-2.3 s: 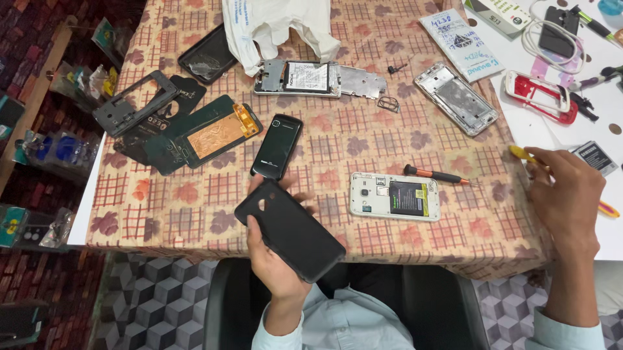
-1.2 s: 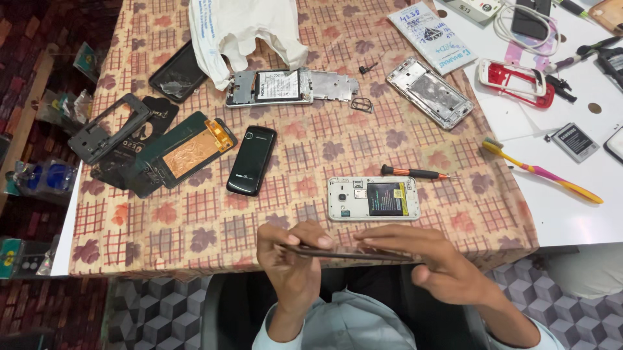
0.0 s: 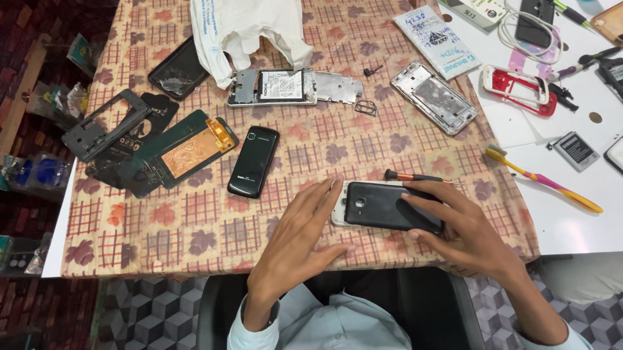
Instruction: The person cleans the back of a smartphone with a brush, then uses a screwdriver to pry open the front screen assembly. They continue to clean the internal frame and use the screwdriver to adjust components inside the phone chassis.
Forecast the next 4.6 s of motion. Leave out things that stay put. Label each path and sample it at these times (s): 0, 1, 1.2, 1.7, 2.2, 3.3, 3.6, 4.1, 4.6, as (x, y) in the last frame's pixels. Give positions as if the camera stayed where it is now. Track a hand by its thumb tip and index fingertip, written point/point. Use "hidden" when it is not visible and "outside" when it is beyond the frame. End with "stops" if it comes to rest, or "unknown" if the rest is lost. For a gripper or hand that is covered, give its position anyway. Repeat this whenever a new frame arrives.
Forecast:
black phone back cover: (393, 207) (378, 204) (378, 200) (374, 196) (371, 189) (368, 196) (366, 206) (360, 207) (363, 202)
white-framed smartphone body: (375, 204) (379, 208) (379, 205) (375, 202) (372, 195) (370, 203) (368, 213) (362, 213) (363, 209)
left hand: (348, 251)/(336, 181) (341, 228)/(337, 184) (341, 223)/(337, 181) (340, 219)/(335, 179) (340, 211)/(332, 168) (328, 206)/(330, 180) (330, 209)/(333, 201) (323, 207)/(326, 200) (324, 222)/(331, 217)
right hand: (411, 236)/(405, 196) (400, 239)/(389, 196) (400, 236)/(389, 195) (400, 233)/(388, 192) (396, 234)/(383, 186) (408, 235)/(386, 195) (400, 244)/(391, 203) (399, 253)/(388, 209) (400, 200)/(396, 185)

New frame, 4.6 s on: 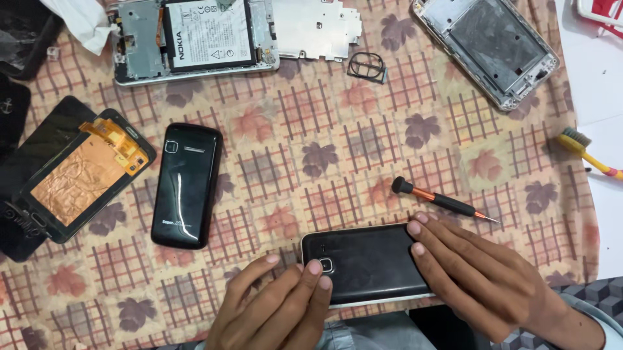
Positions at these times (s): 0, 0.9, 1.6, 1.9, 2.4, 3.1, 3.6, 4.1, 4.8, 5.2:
black phone back cover: (370, 263) (357, 275) (361, 318) (379, 287) (365, 290) (362, 294) (347, 282) (349, 268) (352, 274) (354, 272)
white-framed smartphone body: (370, 265) (357, 277) (361, 319) (379, 290) (365, 291) (362, 296) (347, 284) (349, 269) (352, 275) (354, 273)
left hand: (316, 298)/(325, 286) (333, 308)/(347, 284) outside outside outside/(373, 343) (331, 326)/(335, 307) (334, 317)/(338, 305) (330, 304)/(339, 292) (323, 310)/(305, 265) (321, 312)/(310, 266)
right hand: (423, 262)/(419, 237) (425, 275)/(417, 253) outside outside/(423, 332) (402, 343)/(387, 341) (406, 318)/(400, 305) (391, 298)/(383, 286) (391, 296)/(384, 269) (397, 307)/(395, 257) (397, 301)/(394, 256)

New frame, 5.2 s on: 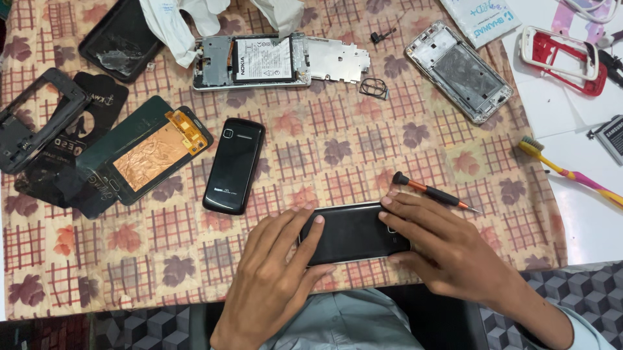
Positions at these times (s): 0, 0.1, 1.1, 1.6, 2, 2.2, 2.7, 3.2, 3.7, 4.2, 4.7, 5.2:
black phone back cover: (354, 233) (355, 233) (350, 226) (370, 247) (354, 249) (351, 249) hidden hidden hidden hidden (345, 229) (345, 228)
white-framed smartphone body: (354, 234) (355, 234) (350, 231) (370, 256) (354, 256) (351, 256) (349, 240) (348, 234) stops
left hand: (327, 272)/(319, 223) (326, 270)/(322, 223) (344, 254)/(337, 229) (361, 263)/(349, 248) (308, 264)/(310, 245) (293, 266)/(303, 247) (296, 247)/(294, 233) (302, 258)/(285, 211) (298, 259)/(283, 215) (293, 255)/(283, 231) (290, 259)/(300, 235) (293, 263)/(304, 234)
right hand: (392, 265)/(385, 217) (391, 269)/(385, 219) (388, 248)/(385, 213) (391, 255)/(393, 229) (399, 250)/(392, 232) (407, 249)/(391, 233) (381, 240)/(379, 212) (382, 231)/(379, 202) (378, 230)/(377, 201) (376, 221)/(374, 206) (390, 235)/(388, 224) (386, 251)/(381, 227)

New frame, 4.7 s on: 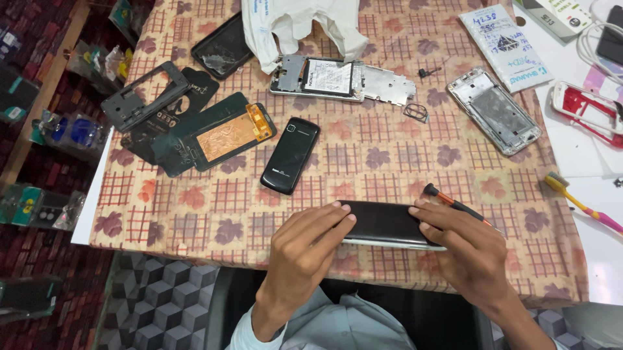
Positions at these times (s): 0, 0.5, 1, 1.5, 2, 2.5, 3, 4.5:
white-framed smartphone body: (387, 227) (386, 229) (383, 226) (395, 214) (392, 215) (396, 216) (395, 215) (379, 220)
yellow and pink toothbrush: (596, 215) (596, 215) (596, 215) (596, 215) (609, 214) (524, 220) (489, 233) (417, 211)
left hand: (335, 239)/(349, 215) (334, 247)/(351, 219) (357, 257)/(355, 223) (367, 243)/(357, 202) (367, 245)/(356, 200) (364, 245)/(358, 198) (359, 246)/(356, 202) (345, 250)/(343, 185)
right hand: (426, 241)/(426, 227) (420, 259)/(419, 233) (415, 256)/(415, 231) (461, 215)/(464, 187) (569, 203)/(577, 180) (512, 236)/(504, 221) (467, 251)/(444, 232) (400, 228)/(376, 212)

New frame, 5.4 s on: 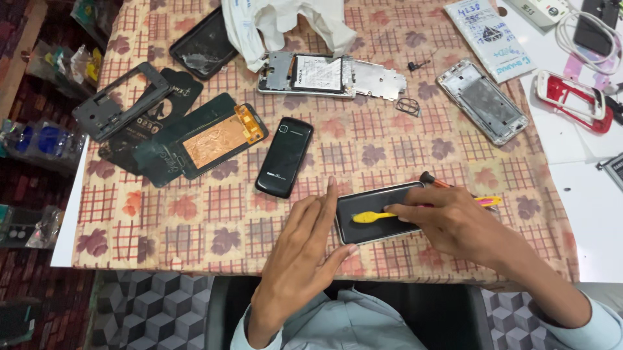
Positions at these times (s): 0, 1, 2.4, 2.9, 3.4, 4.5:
yellow and pink toothbrush: (426, 208) (479, 201) (487, 199) (494, 212) (419, 198) (455, 209)
right hand: (418, 207)/(397, 200) (447, 220)/(428, 196) (467, 212)/(442, 183) (472, 218)/(450, 194) (409, 201)/(375, 184) (440, 212)/(403, 197)

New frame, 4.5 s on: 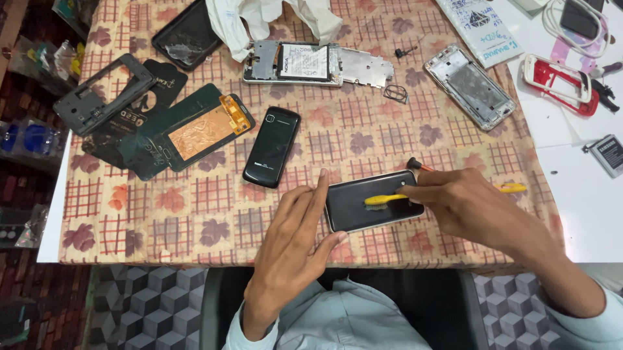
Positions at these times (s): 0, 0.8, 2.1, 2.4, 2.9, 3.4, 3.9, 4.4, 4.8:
black phone back cover: (374, 201) (377, 199) (411, 194) (411, 193) (408, 192) (404, 188) (403, 190) (402, 189) (397, 182)
white-framed smartphone body: (374, 202) (377, 200) (411, 194) (411, 193) (408, 192) (404, 188) (403, 190) (402, 189) (397, 182)
yellow and pink toothbrush: (445, 194) (425, 218) (472, 215) (464, 222) (463, 241) (465, 247) (465, 252) (460, 246) (546, 139)
left hand: (343, 236)/(324, 171) (345, 236)/(330, 178) (423, 256)/(422, 202) (424, 243)/(415, 202) (425, 246)/(415, 203) (423, 242)/(414, 203) (423, 239)/(411, 201) (418, 238)/(410, 198) (446, 221)/(405, 202)
right hand: (432, 198)/(395, 185) (407, 236)/(388, 221) (472, 239)/(462, 202) (464, 248)/(456, 202) (452, 233)/(449, 197) (449, 232)/(440, 199) (451, 241)/(443, 208) (446, 235)/(440, 201) (527, 147)/(540, 120)

